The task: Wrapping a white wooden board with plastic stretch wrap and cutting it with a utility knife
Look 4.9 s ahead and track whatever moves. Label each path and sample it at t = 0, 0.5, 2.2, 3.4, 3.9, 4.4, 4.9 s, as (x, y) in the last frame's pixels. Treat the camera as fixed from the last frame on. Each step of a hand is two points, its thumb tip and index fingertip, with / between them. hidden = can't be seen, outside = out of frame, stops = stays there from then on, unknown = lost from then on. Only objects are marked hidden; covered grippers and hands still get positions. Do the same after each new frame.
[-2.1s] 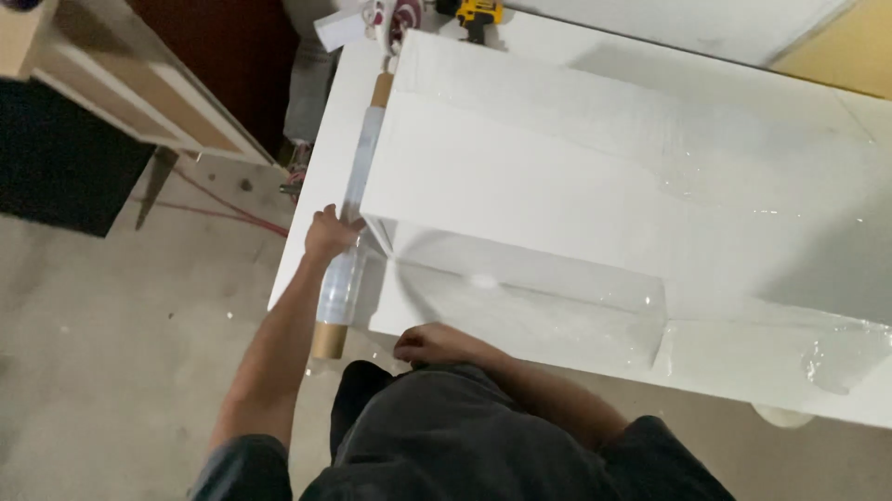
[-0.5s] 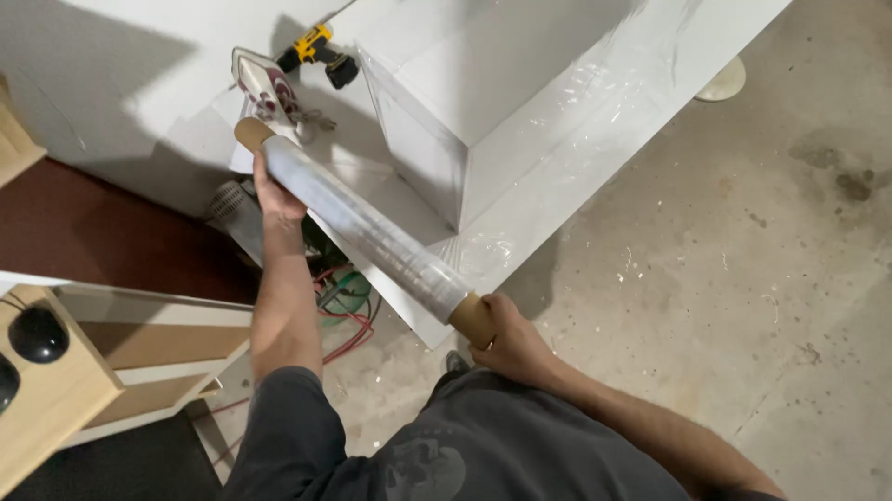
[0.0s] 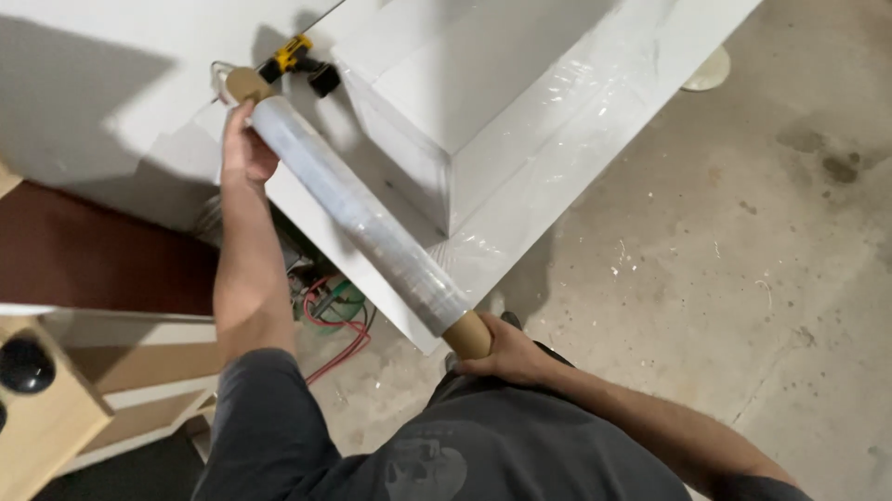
roll of clear stretch wrap: (358, 214) (343, 141) outside outside outside outside outside
left hand: (246, 91)/(273, 99) outside/(231, 6) outside outside outside outside outside
right hand: (455, 372)/(466, 322) (487, 297)/(486, 291) outside outside outside outside outside

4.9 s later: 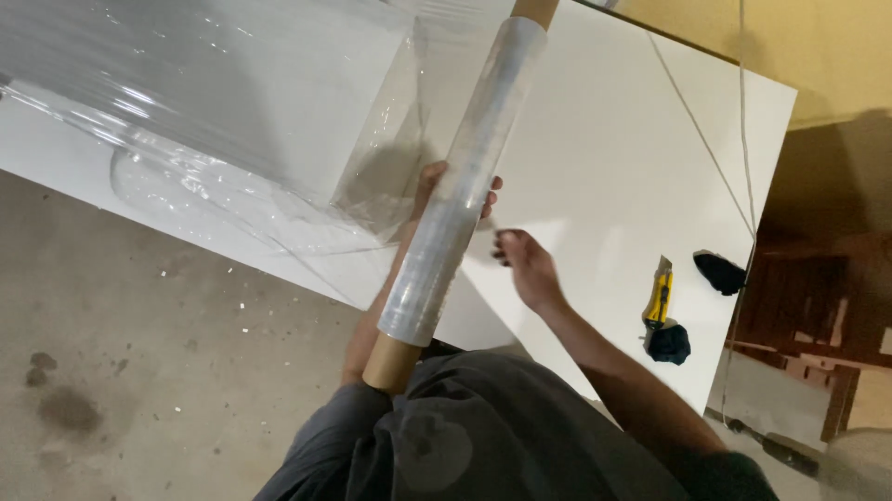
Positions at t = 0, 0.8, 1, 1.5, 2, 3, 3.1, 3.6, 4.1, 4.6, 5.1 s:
roll of clear stretch wrap: (461, 182) (501, 196) (507, 201) (498, 197) (487, 176) (484, 197) (485, 199) (495, 190) (523, 213) (556, 211) (644, 204)
yellow utility knife: (659, 295) (659, 295) (659, 295) (659, 295) (671, 279) (474, 95) (499, 47) (543, 22) (541, 5) (521, 92) (805, 142)
left hand: (442, 164)/(497, 174) (475, 161)/(552, 158) (479, 161)/(557, 159) (479, 155)/(551, 158) (455, 154)/(512, 171) (474, 150)/(526, 165) (474, 151)/(523, 161) (482, 144)/(534, 157) (522, 167)/(560, 182) (552, 168)/(591, 182) (608, 200)/(662, 146)
right hand: (512, 228)/(506, 230) (496, 241)/(506, 225) (400, 213)/(409, 192) (372, 322)/(352, 303) (667, 305)/(675, 303) (504, 83)/(488, 64) (531, 37)/(517, 14) (556, 22)/(549, 8) (546, 32)/outside (525, 99)/(522, 82) (771, 172)/(753, 167)

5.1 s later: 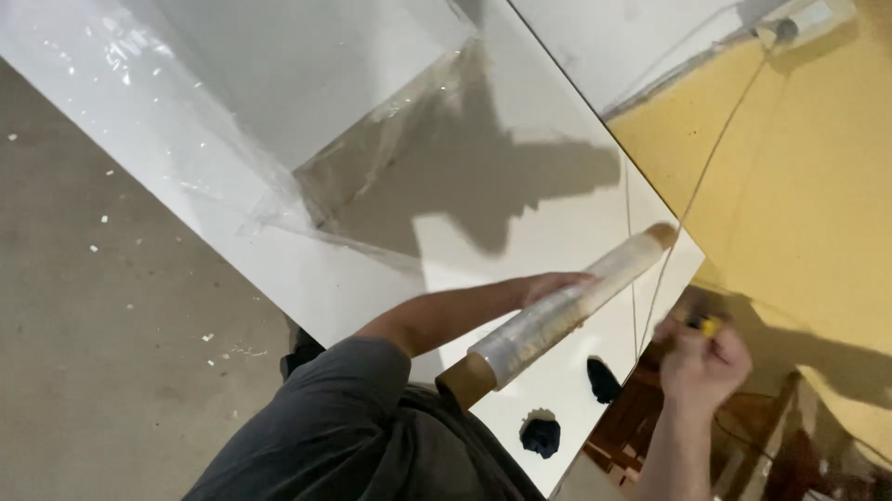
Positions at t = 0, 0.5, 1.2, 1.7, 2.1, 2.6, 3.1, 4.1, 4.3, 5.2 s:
roll of clear stretch wrap: (564, 310) (787, 310) (786, 324) (510, 270) stops
yellow utility knife: (708, 327) (502, 402) (483, 400) stops
sheet of clear plastic film: (286, 90) (286, 90) (286, 90) (286, 90) (286, 90) (230, 50) (250, 43) (154, 24) outside outside
left hand: (537, 294)/(597, 267) (694, 314)/(695, 241) (676, 329)/(688, 259) (636, 333)/(642, 271) (307, 296)/(333, 295) (284, 236)/(289, 222) (219, 241)/(213, 241) (226, 276)/(227, 270) (172, 270)/(178, 263) (85, 87)/(67, 81)
right hand: (677, 340)/(666, 329) (506, 406)/(508, 401) (526, 382)/(537, 383) (521, 348)/(523, 345) (518, 185)/(479, 192) (510, 55)/(489, 66) (455, 33)/(448, 49) (293, 206)/(324, 167) (326, 259)/(263, 229) (223, 256)/(217, 265)

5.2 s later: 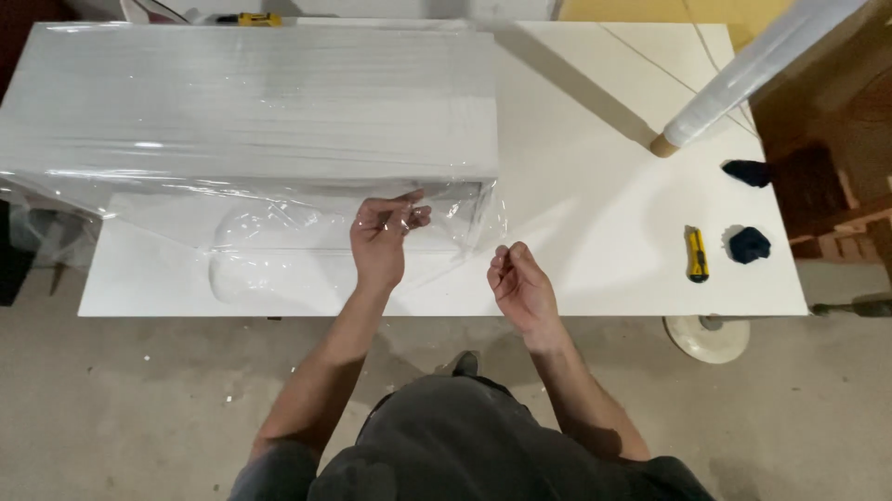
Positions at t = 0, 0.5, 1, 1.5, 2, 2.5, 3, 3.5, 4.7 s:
sheet of clear plastic film: (251, 139) (257, 117) (225, 112) (215, 110) (235, 92) (255, 77) (245, 86) (246, 86) (272, 94)
left hand: (407, 205)/(404, 206) (432, 234)/(452, 202) (450, 240)/(447, 212) (446, 223)/(444, 206) (426, 200)/(431, 184) (411, 192)/(415, 191) (397, 198)/(408, 198) (408, 228)/(422, 222) (397, 217)/(416, 212)
right hand: (512, 250)/(513, 257) (491, 254)/(496, 252) (449, 248)/(482, 217) (492, 247)/(475, 244) (492, 263)/(480, 266) (404, 258)/(408, 242) (391, 209)/(399, 196) (409, 189)/(404, 209) (511, 231)/(507, 240)

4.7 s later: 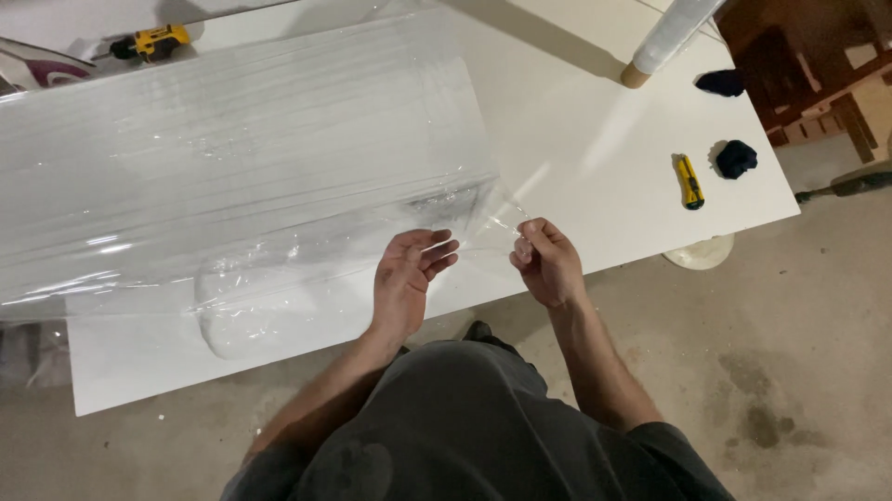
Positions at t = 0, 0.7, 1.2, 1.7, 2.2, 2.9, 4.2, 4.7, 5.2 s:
sheet of clear plastic film: (251, 167) (249, 171) (250, 163) (272, 147) (247, 204) (212, 217) (162, 234) (149, 205) (84, 233)
left hand: (412, 246)/(428, 233) (412, 231)/(423, 221) (479, 241)/(482, 246) (483, 215)/(486, 205) (417, 272)/(413, 269) outside outside outside (69, 359)/(62, 367)
right hand: (528, 222)/(524, 231) (511, 207)/(512, 211) (481, 165)/(482, 166) (498, 228)/(493, 164) (467, 228)/(488, 188) (247, 325)/(249, 316) (289, 257)/(293, 262) (8, 371)/(6, 355) outside

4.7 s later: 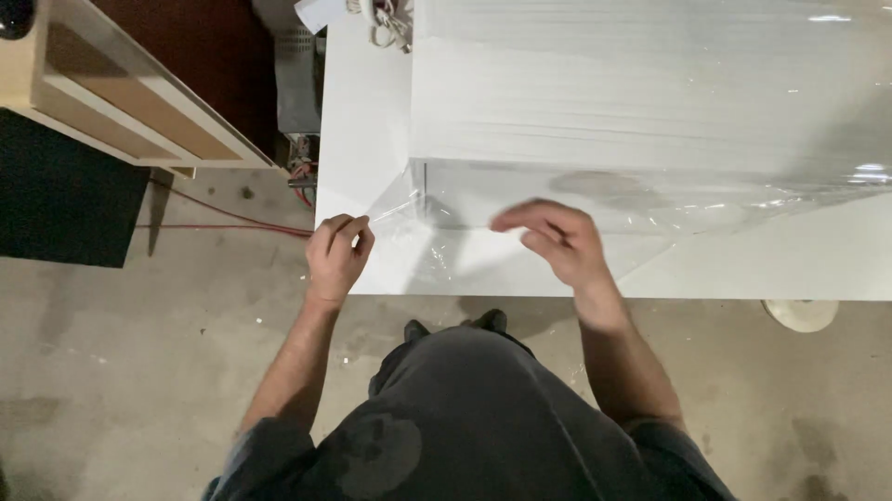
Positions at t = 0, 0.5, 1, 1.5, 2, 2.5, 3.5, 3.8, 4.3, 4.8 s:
sheet of clear plastic film: (641, 118) (620, 127) (632, 111) (604, 120) (612, 128) (609, 141) (624, 128) (619, 128) (570, 153) (568, 142)
left hand: (360, 221)/(364, 220) (468, 238)/(462, 244) (498, 228)/(492, 210) (445, 269)/(447, 261) (437, 233)/(450, 227) (448, 227)/(462, 224) (458, 238)/(464, 220) (458, 251)/(463, 239) (474, 228)/(483, 217) (490, 225)/(496, 224)
right hand: (511, 231)/(497, 216) (444, 189)/(430, 177) (400, 224)/(386, 202) (425, 180)/(415, 178) (430, 269)/(453, 252) (449, 269)/(456, 263) (464, 223)/(470, 228) (464, 212)/(471, 217) (538, 270)/(543, 271) (681, 261)/(676, 254)

